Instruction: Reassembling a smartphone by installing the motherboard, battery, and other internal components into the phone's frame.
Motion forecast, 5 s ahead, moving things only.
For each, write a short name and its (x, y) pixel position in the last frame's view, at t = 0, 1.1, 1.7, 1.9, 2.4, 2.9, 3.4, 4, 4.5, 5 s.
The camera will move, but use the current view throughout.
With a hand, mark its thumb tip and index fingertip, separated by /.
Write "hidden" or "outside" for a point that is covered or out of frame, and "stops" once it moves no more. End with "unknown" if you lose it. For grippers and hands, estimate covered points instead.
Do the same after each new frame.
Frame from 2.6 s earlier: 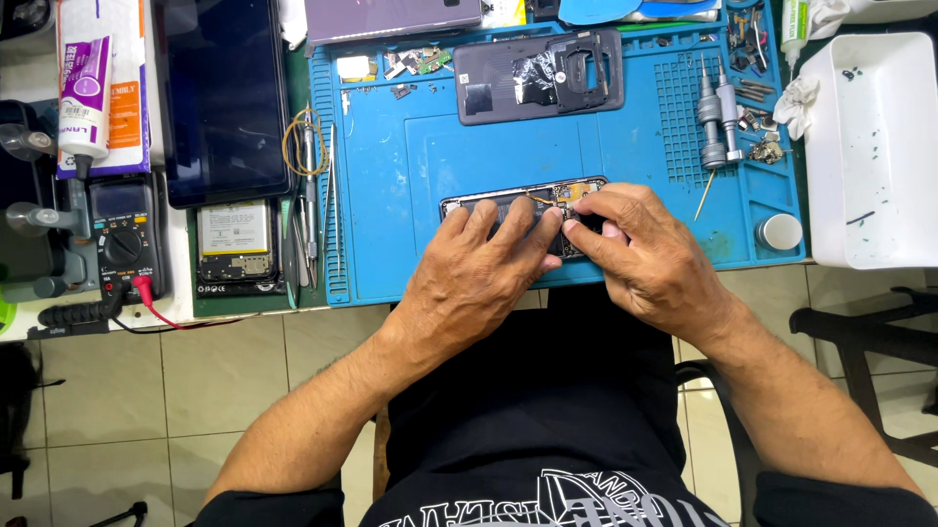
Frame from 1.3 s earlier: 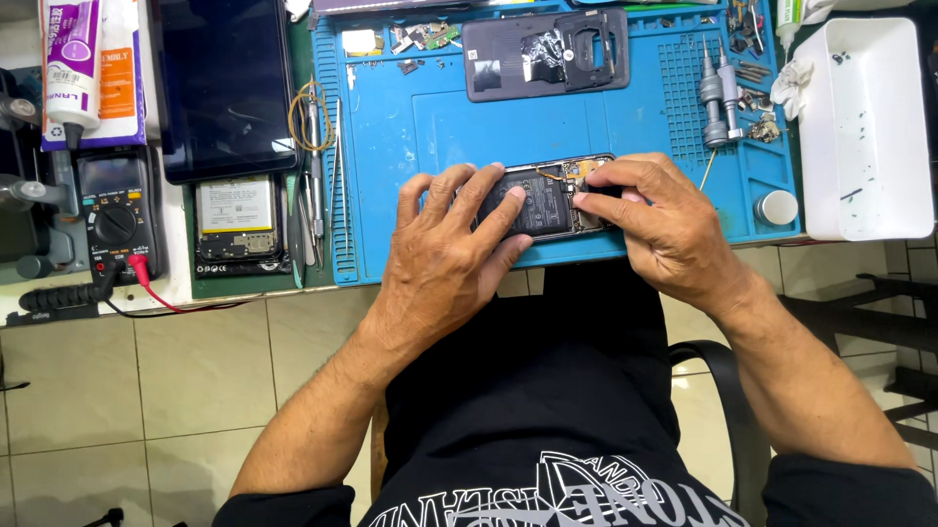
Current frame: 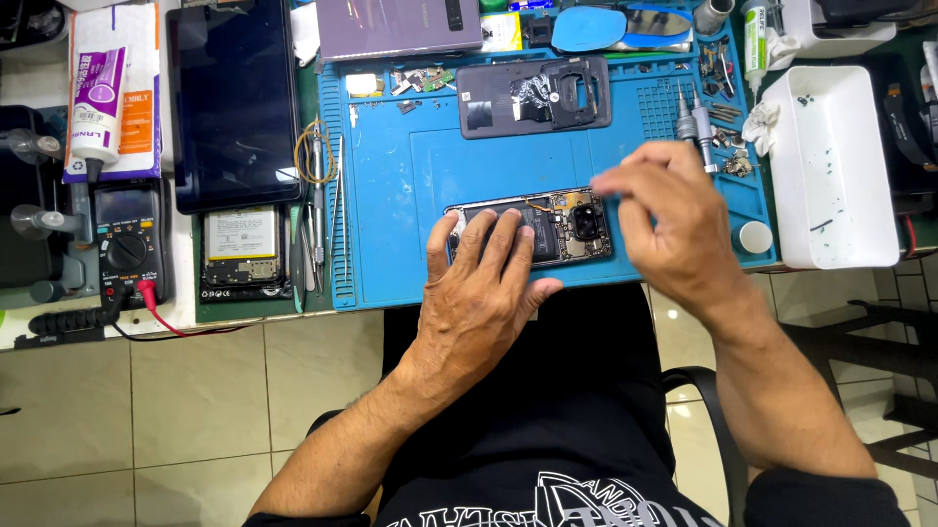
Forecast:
black motherboard cover bracket with camera cutout: (557, 98) (555, 179) (479, 213) (474, 205) (466, 208) (466, 208) (466, 208) (471, 208) stops
left hand: (562, 281)/(524, 229) (556, 226)/(524, 154) (504, 239)/(476, 185) (512, 250)/(500, 205) (567, 269)/(553, 219) (570, 262)/(554, 219) (582, 276)/(554, 215) (513, 237)/(501, 191) (485, 241)/(458, 177) (527, 261)/(515, 204)
right hand: (631, 195)/(591, 195) (595, 173)/(607, 176) (586, 213)/(580, 201) (586, 218)/(575, 206) (587, 221)/(579, 211) (587, 221)/(569, 207) (563, 213)/(573, 205) (562, 214)/(571, 203) (561, 213)/(573, 195) (563, 215)/(574, 193)

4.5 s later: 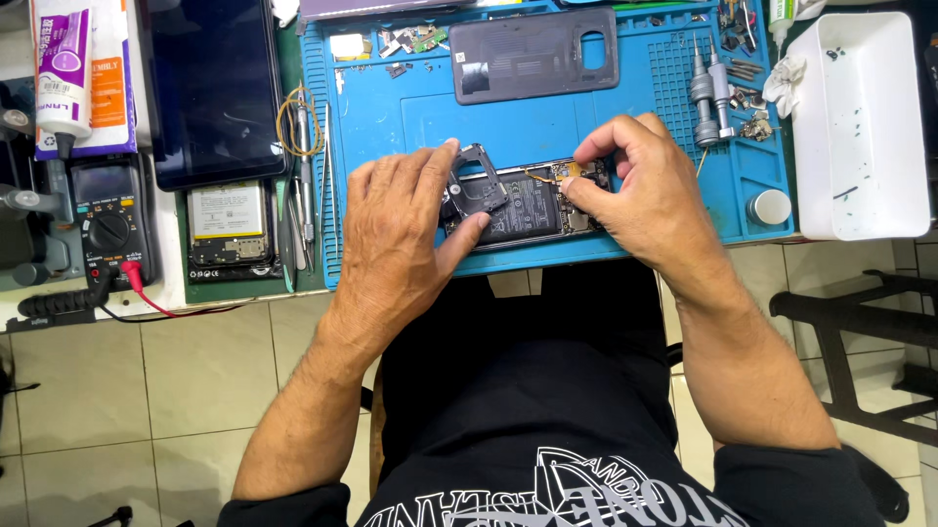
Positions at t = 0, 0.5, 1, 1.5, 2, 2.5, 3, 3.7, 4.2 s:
black motherboard cover bracket with camera cutout: (467, 184) (470, 179) (463, 175) (463, 175) (476, 175) (470, 180) (517, 197) (567, 195) (567, 194)
left hand: (483, 213)/(453, 144) (527, 234)/(515, 172) (584, 242)/(560, 187) (586, 247)/(566, 185) (513, 207)/(502, 153) (485, 213)/(453, 128) (523, 228)/(512, 151) (576, 239)/(565, 136) (567, 235)/(558, 137)
right hand: (565, 182)/(578, 161) (567, 184)/(579, 160) (574, 180)/(583, 154) (580, 180)/(585, 152) (581, 184)/(583, 158) (597, 189)/(565, 174) (603, 191)/(565, 193) (590, 191)/(589, 159) (607, 183)/(597, 153)

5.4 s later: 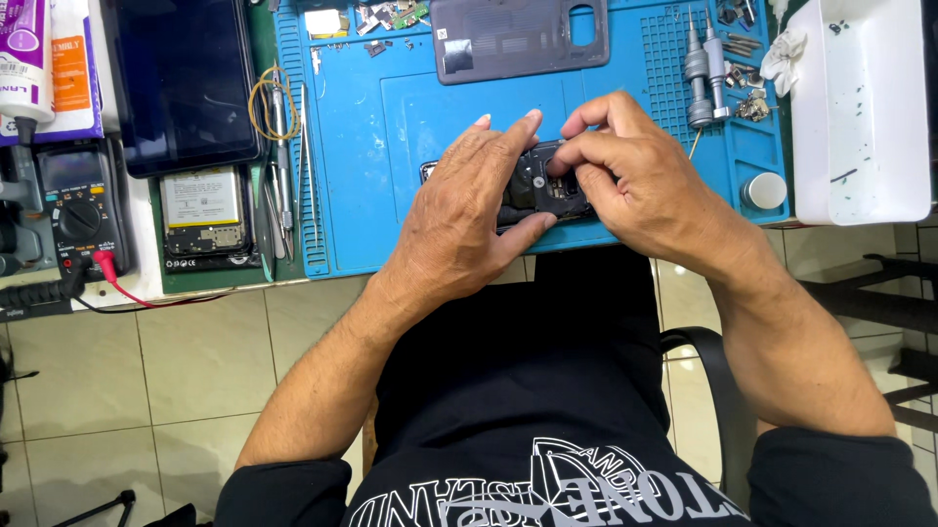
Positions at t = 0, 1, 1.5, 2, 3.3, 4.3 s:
black motherboard cover bracket with camera cutout: (545, 180) (542, 180) (538, 180) (542, 180) (554, 180) (567, 178)
left hand: (552, 220)/(537, 119) (548, 219)/(530, 113) (549, 217)/(531, 114) (549, 220)/(532, 113) (554, 214)/(548, 146) (575, 214)/(568, 151)
right hand: (581, 165)/(554, 171) (581, 164)/(546, 175) (575, 153)/(549, 172) (581, 155)/(556, 171) (625, 152)/(595, 154) (615, 170)/(605, 142)

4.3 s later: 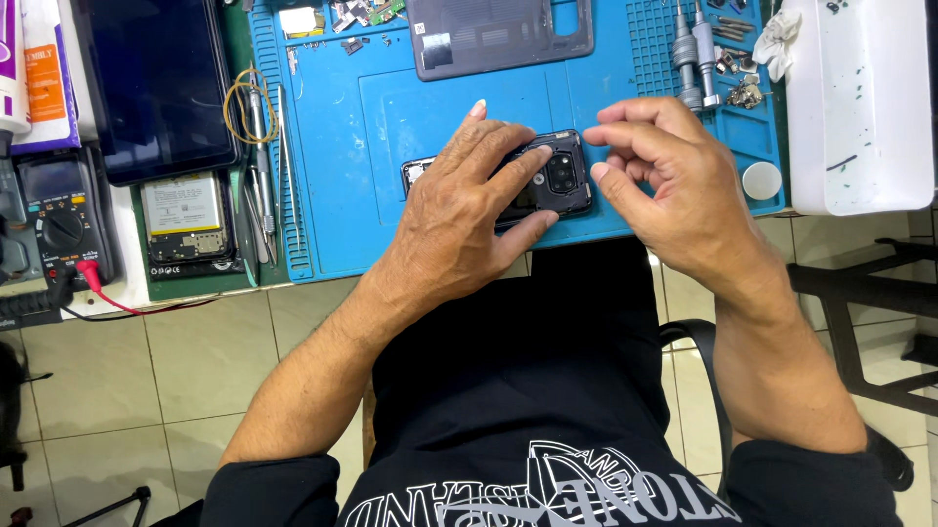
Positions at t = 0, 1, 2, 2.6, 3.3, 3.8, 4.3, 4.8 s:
left hand: (559, 211)/(547, 147) (549, 246)/(546, 179) (561, 250)/(547, 191) (561, 251)/(545, 190) (542, 252)/(543, 198) (540, 251)/(536, 189) (541, 248)/(537, 195) (536, 250)/(540, 217)
right hand: (599, 164)/(588, 135) (580, 197)/(569, 132) (577, 199)/(562, 137) (578, 200)/(547, 130) (574, 205)/(546, 137) stops

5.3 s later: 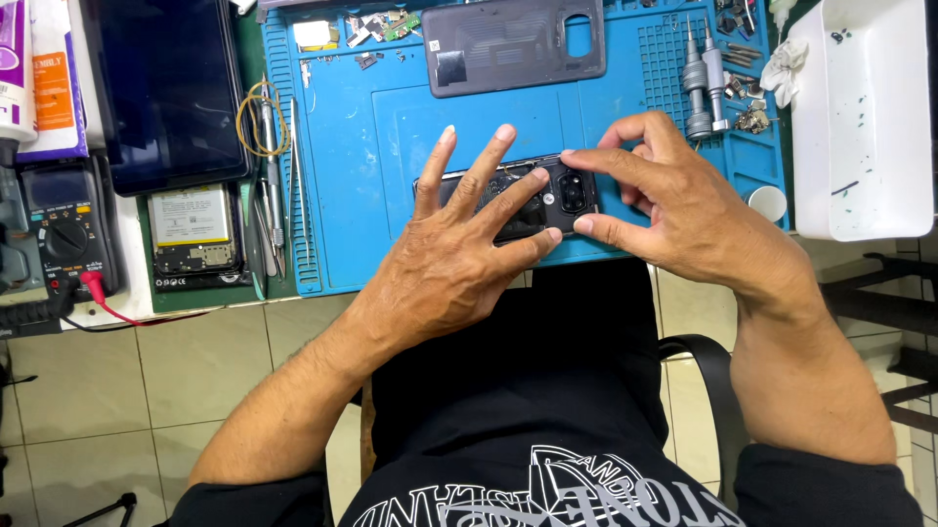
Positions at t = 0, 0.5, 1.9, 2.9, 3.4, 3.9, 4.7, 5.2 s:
black motherboard cover bracket with camera cutout: (553, 198) (554, 195) (552, 192) (557, 181) (500, 139) (366, 157) stops
metal tweezers: (295, 173) (295, 173) (295, 173) (295, 173) (295, 173) hidden hidden (389, 182)
left hand: (535, 243)/(553, 236) (538, 243)/(549, 234) (524, 229)/(520, 195) (548, 213)/(546, 173) (485, 152)/(486, 142) (312, 195)/(321, 123) (260, 210)/(286, 210) (419, 220)/(433, 219)
right hand: (582, 229)/(563, 156) (588, 230)/(565, 156) (587, 239)/(567, 159) (587, 216)/(587, 181) (568, 198)/(576, 146) (617, 143)/(616, 113) (561, 184)/(550, 162) (591, 197)/(584, 171)

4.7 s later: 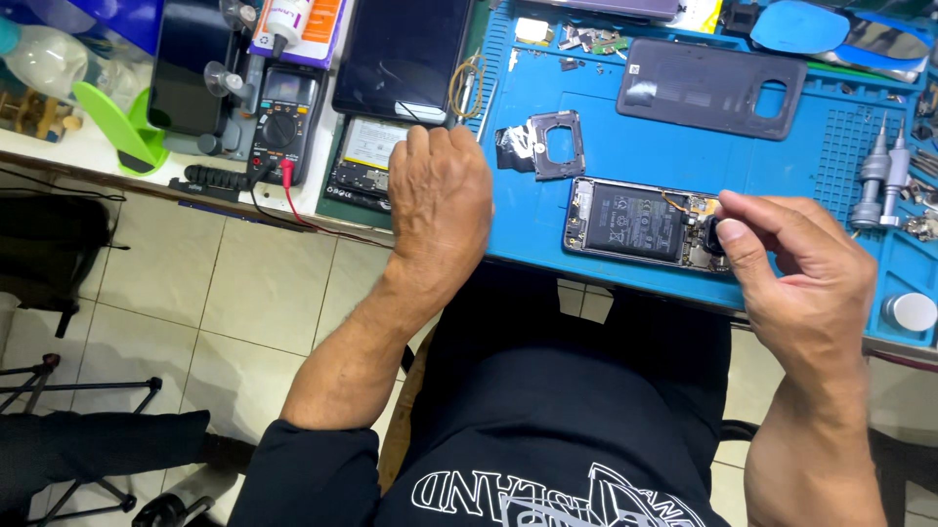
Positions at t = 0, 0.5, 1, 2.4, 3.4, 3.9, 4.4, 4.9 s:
metal tweezers: hidden (594, 162) (641, 247) (647, 238) (645, 193) stops
left hand: (442, 158)/(462, 165) (603, 204)/(609, 209) (654, 261)/(654, 240) (670, 252)/(662, 236) (669, 209)/(660, 209) (668, 203)/(658, 207) (669, 207)/(660, 208) (666, 211)/(659, 208)
right hand: (728, 220)/(724, 197) (752, 241)/(754, 215) (718, 265)/(726, 228) (720, 264)/(732, 227) (715, 269)/(728, 229) (715, 268)/(732, 225) (715, 268)/(733, 226) (722, 266)/(720, 252)

